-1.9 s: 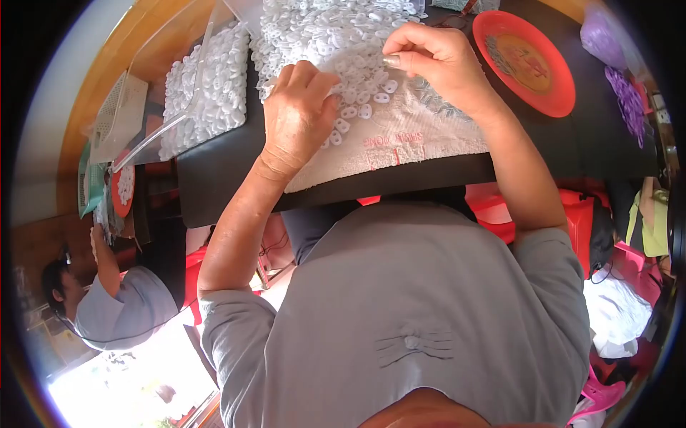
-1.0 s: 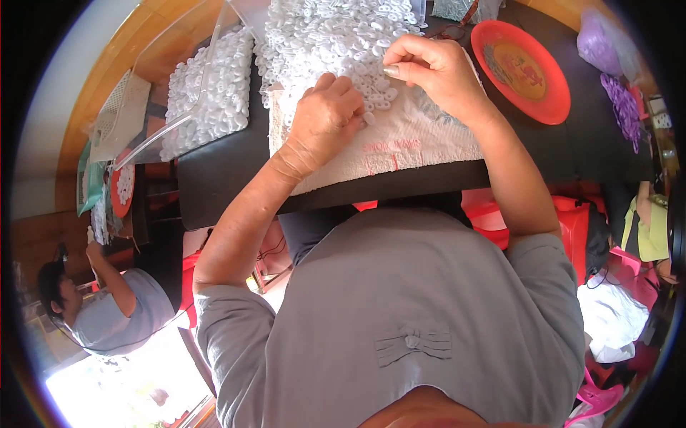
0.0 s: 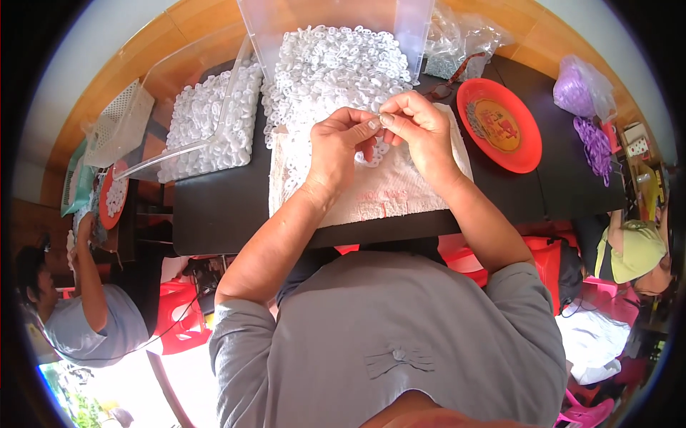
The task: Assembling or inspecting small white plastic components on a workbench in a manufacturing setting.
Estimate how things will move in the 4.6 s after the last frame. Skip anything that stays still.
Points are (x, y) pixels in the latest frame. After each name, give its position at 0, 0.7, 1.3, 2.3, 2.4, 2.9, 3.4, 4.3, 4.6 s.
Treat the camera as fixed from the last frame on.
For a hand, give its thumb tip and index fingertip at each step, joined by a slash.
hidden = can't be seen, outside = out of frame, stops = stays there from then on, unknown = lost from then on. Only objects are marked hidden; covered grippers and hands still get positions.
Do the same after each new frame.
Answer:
small white plastic oval piece: (376, 121) (380, 129) (372, 118) (369, 117) (368, 118) (366, 119) (364, 120) (345, 105) (350, 106)
left hand: (375, 119)/(374, 121) (380, 134)/(380, 135) (367, 120)/(367, 120) stops
right hand: (386, 117)/(385, 114) (385, 119)/(384, 118) (385, 120)/(383, 120) (385, 119)/(385, 119) (383, 119)/(383, 120) (382, 118)/(383, 119) (373, 123)/(371, 126) (385, 165)/(379, 163) (403, 162)/(396, 158)

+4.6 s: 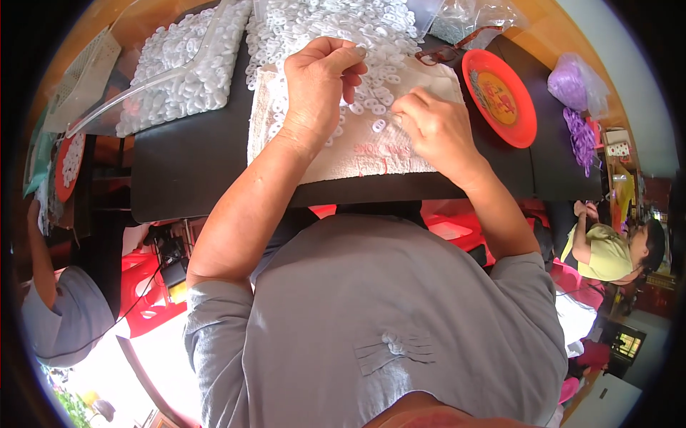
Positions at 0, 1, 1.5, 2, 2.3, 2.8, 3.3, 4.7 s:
small white plastic oval piece: (361, 48) (365, 55) (367, 58) (367, 60) (368, 61) (373, 63) (372, 61) hidden
right hand: (407, 118)/(400, 113) (394, 53)/(388, 57) (392, 57)/(385, 60) (395, 57)/(388, 61) (393, 58)/(387, 61) (388, 61)/(382, 64) (391, 58)/(382, 67) (408, 65)/(404, 64)

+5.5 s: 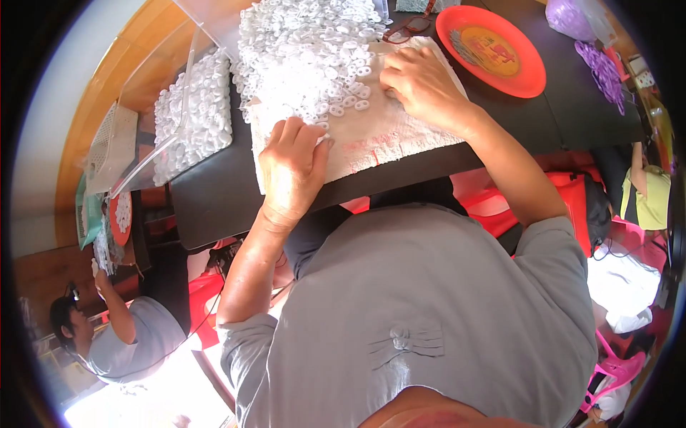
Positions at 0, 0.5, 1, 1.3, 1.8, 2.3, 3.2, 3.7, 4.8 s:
left hand: (323, 143)/(321, 136) (336, 70)/(344, 77) (297, 90)/(308, 94) (328, 98)/(330, 92) (334, 97)/(338, 91) (335, 68)/(337, 69) (322, 71)/(322, 69) stops
right hand: (396, 89)/(393, 88) (354, 73)/(354, 66) (316, 90)/(315, 86) (344, 50)/(344, 48) (347, 50)/(349, 52) (343, 59)/(343, 60) (340, 66)/(340, 65) stops

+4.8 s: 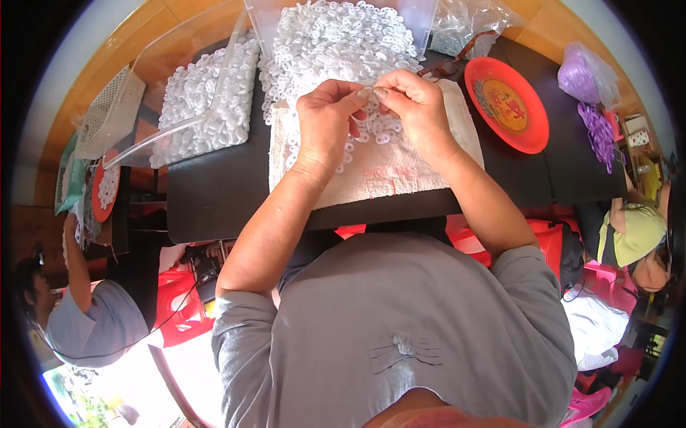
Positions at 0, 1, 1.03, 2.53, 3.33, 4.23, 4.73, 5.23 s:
small white plastic oval piece: (368, 90) (367, 91) (367, 92) (349, 78) hidden (349, 85) (369, 90) (369, 89)
small white plastic oval cover: hidden hidden hidden (380, 92) hidden hidden (390, 81) (385, 84)
left hand: (364, 92)/(363, 92) (364, 91)/(363, 97) (364, 92)/(363, 98) (345, 80)/(345, 85) (345, 79)/(349, 82) (347, 83)/(353, 84) (365, 91)/(366, 93) (364, 91)/(366, 93)
right hand: (380, 92)/(376, 93) (379, 93)/(379, 94) (379, 94)/(379, 94) (385, 93)/(378, 94) (369, 114)/(364, 112) (356, 123)/(351, 111) (396, 81)/(384, 75) (392, 85)/(380, 80)

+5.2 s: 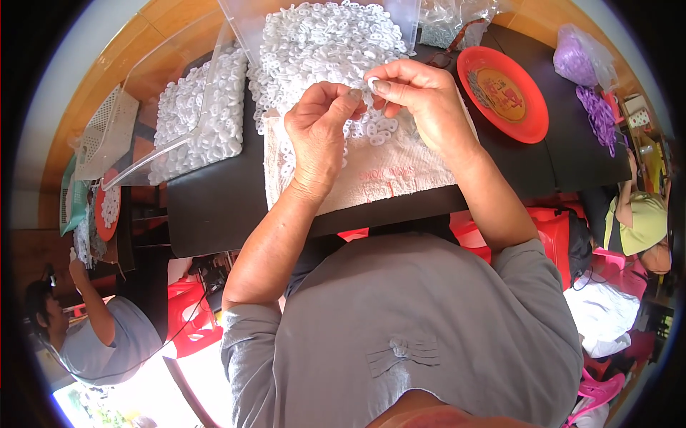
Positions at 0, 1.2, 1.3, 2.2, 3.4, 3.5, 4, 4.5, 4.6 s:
small white plastic oval piece: (357, 91) (376, 108) (376, 107) (368, 107) (364, 114) (363, 115) (361, 112) hidden hidden
small white plastic oval cover: (373, 83) (379, 105) (379, 104) (370, 104) (365, 112) (364, 113) (363, 111) hidden hidden
left hand: (351, 93)/(354, 95) (386, 121)/(377, 94) (387, 122)/(376, 95) (387, 120)/(362, 99) (384, 123)/(365, 111) (386, 124)/(365, 110) (378, 117)/(360, 107) (379, 113)/(372, 102) (377, 113)/(373, 100)
right hand: (380, 84)/(368, 80) (381, 94)/(381, 109) (382, 94)/(382, 108) (374, 93)/(374, 109) (373, 104)/(374, 119) (374, 103)/(372, 118) (376, 98)/(373, 110) (372, 101)/(375, 90) (374, 96)/(376, 88)

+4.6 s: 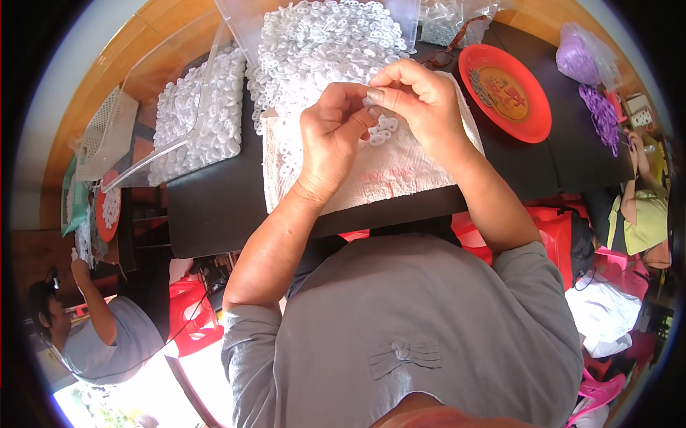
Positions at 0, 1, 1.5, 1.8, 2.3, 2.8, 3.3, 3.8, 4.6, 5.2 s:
small white plastic oval piece: hidden (365, 99) (365, 98) (370, 97) (372, 105) (370, 110) (364, 115) (359, 114) hidden hidden
small white plastic oval cover: hidden (367, 93) (370, 86) (371, 89) (372, 98) (371, 106) (365, 113) (360, 112) hidden hidden
left hand: (376, 113)/(371, 100) (365, 101)/(365, 106) (359, 98)/(359, 103) (371, 101)/(364, 102) (386, 115)/(367, 97) (384, 121)/(367, 102) (382, 124)/(365, 113) (376, 120)/(360, 109) (195, 74)/(184, 60) (369, 150)/(371, 141)
right hand: (373, 96)/(375, 88) (375, 91)/(369, 94) (379, 82)/(371, 87) (380, 83)/(374, 91) (380, 92)/(379, 103) (377, 97)/(379, 113) (373, 105)/(377, 120) (369, 102)/(371, 116) (426, 134)/(427, 130) (418, 125)/(419, 119)

